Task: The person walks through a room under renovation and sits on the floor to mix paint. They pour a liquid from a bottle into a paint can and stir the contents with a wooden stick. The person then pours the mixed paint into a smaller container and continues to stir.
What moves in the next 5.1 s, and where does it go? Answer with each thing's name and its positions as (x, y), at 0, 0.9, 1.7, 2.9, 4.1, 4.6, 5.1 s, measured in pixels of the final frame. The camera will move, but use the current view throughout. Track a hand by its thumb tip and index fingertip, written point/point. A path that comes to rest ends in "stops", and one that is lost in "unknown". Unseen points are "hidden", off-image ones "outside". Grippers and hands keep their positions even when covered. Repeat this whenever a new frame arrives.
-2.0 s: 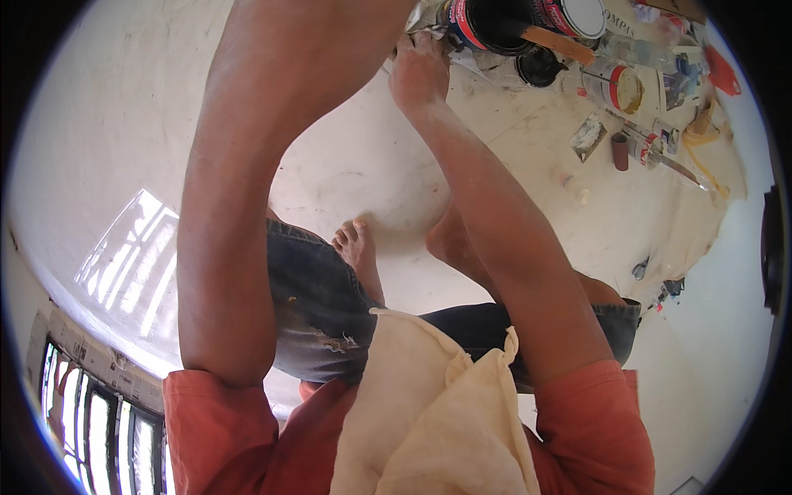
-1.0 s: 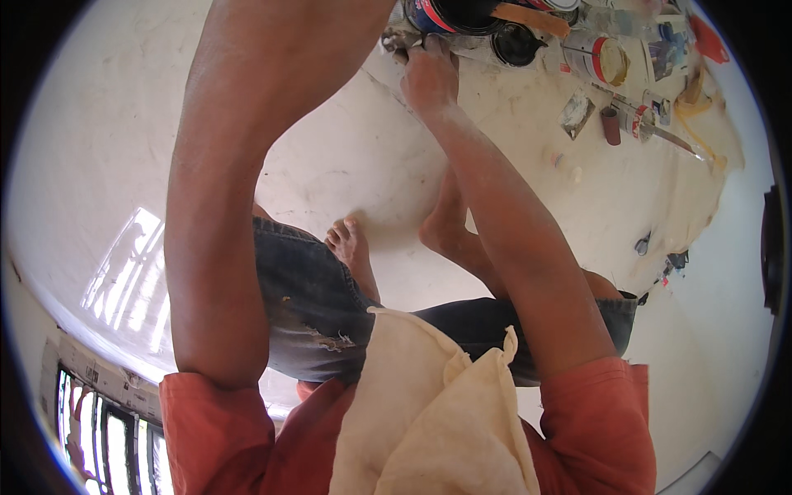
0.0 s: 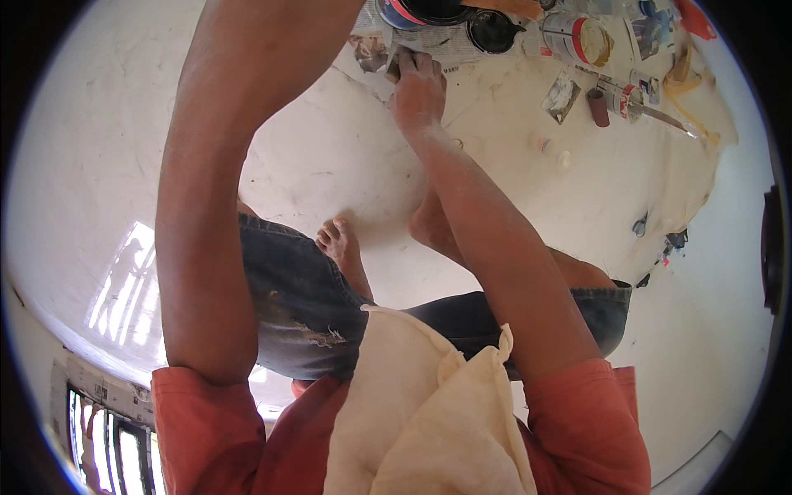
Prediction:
worn sandpaper piece: (398, 64) (385, 107) (462, 78) (294, 182) (382, 87) (418, 115) (418, 115)
left hand: outside outside outside outside (332, 16)/(327, 9) (307, 76)/(314, 55) (410, 45)/outside
right hand: (397, 91)/(399, 63) (391, 102)/(371, 82) (451, 97)/(457, 71) (303, 185)/(287, 165) (390, 105)/(382, 89) (476, 146)/(474, 137) outside

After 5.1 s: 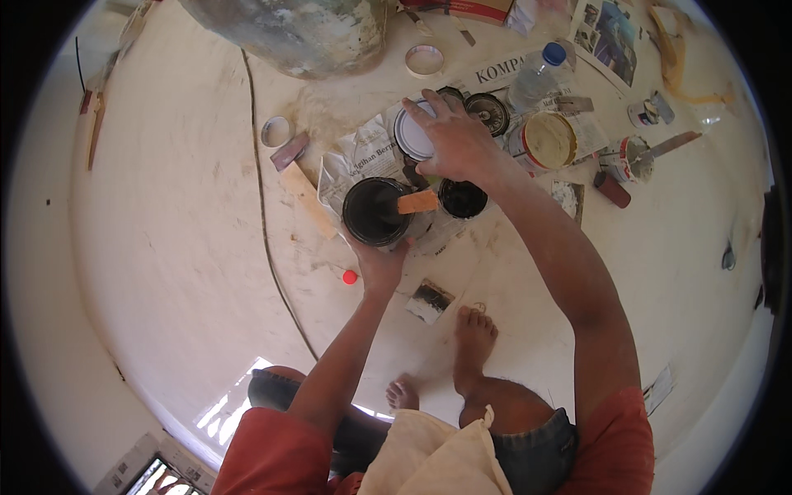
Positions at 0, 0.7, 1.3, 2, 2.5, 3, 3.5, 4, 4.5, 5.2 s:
paint can lid, white top and black underside: (417, 129) (428, 112) (481, 135) stops
small white plastic bottle: (570, 274) (570, 274) (570, 274) (546, 278) (480, 282) (467, 292) (466, 290) (474, 271) (470, 250) (469, 219)
white pull-ring bottle seal: hidden hidden hidden hidden hidden hidden (480, 296) (483, 273) (516, 269) hidden
left hand: (409, 240)/(348, 216) (397, 233)/(341, 206) (377, 252)/(334, 236) (502, 298)/(500, 253) (474, 292)/(469, 268) (456, 297)/(457, 271) (466, 288)/(467, 273) (481, 274)/(479, 259) (489, 251)/(472, 236) (495, 216)/(465, 200)
right hand: (426, 163)/(410, 99) (420, 143)/(430, 75) (494, 191)/(501, 178) (527, 281)/(549, 265) (491, 297)/(500, 279) (479, 308)/(495, 295) (468, 307)/(487, 295) (472, 288)/(494, 292) (502, 264)/(518, 272) (480, 245)/(486, 215)

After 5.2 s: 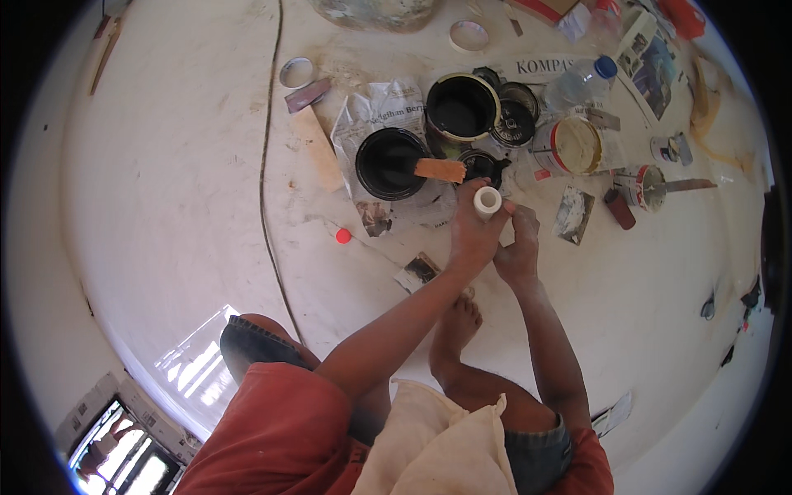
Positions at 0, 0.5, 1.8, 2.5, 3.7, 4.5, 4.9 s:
small white plastic bottle: (486, 202) (516, 158) (510, 115) (512, 121) (509, 129) (532, 173) (529, 165)
red bottle cap: (343, 235) (343, 235) (343, 235) (344, 236) (461, 135) (541, 167) (543, 165)
left hand: (511, 206)/(484, 183) (473, 276)/(464, 259) (410, 336)/(410, 322) (356, 247)/(346, 230) (468, 145)/(449, 126) (502, 265)/(526, 227) (405, 315)/(405, 301)
right hand: (488, 231)/(501, 202) (507, 179)/(526, 151) (529, 133)/(527, 104) (502, 140)/(524, 117) (501, 151)/(522, 125) (519, 181)/(542, 166) (512, 195)/(548, 182)

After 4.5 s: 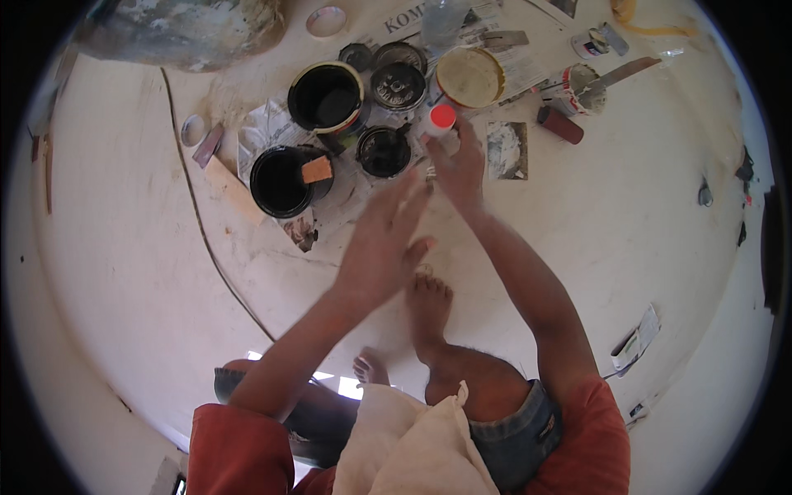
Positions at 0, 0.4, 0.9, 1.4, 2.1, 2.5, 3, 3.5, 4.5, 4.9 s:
wooden stirring stick: (312, 171) (312, 171) (318, 131) (329, 60) (343, 54) (333, 64) (340, 48) (328, 64) (334, 60) (335, 54)
left hand: (426, 237)/(429, 190) (364, 315)/(361, 300) (329, 292)/(328, 282) (353, 294)/(350, 277) (352, 309)/(350, 295) stops
right hand: (427, 141)/(447, 114) (419, 159)/(452, 129) (339, 93)/(339, 94) (322, 68)/(334, 62) (331, 69)/(350, 65) (327, 74)/(335, 69) (330, 69)/(345, 63) (322, 75)/(336, 73) (325, 73)/(351, 70) (323, 72)/(351, 67)

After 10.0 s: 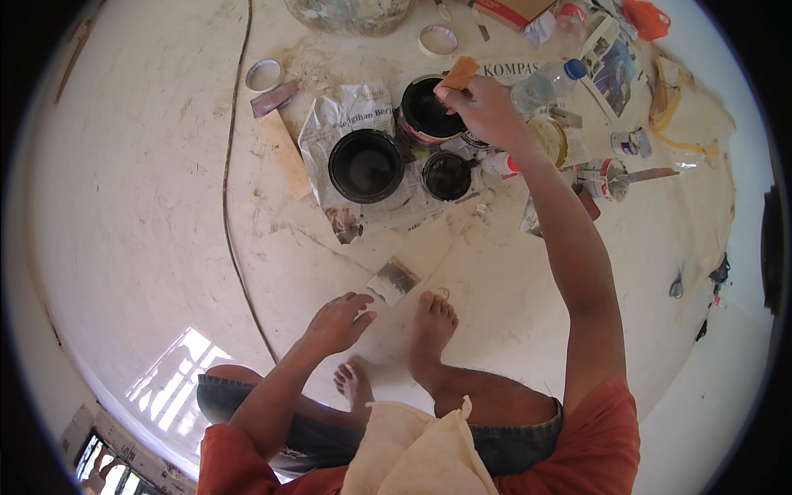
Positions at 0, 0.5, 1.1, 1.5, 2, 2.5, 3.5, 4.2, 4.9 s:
wooden stirring stick: (457, 78) (509, 57) (484, 85) (482, 56) (440, 76) (369, 90) (348, 99) (485, 82) (476, 77)
paint can with pale rim and pink label: (431, 110) (431, 110) (431, 110) (435, 100) (423, 144) (393, 150) (383, 155) (440, 144) (427, 112)
left hand: (371, 315)/(368, 302) (370, 315)/(367, 302) (370, 316)/(369, 302) (372, 316)/(370, 300) (385, 317)/(381, 301) (395, 321)/(392, 302) (399, 322)/(394, 303) (395, 322)/(391, 303) (381, 293)/(377, 278)
right hand: (440, 87)/(448, 91) (525, 34)/(518, 39) (434, 147)/(466, 90) (427, 134)/(451, 63) (446, 177)/(411, 100) (428, 167)/(370, 115) (412, 162)/(357, 122) (450, 178)/(445, 100) (424, 145)/(455, 75)

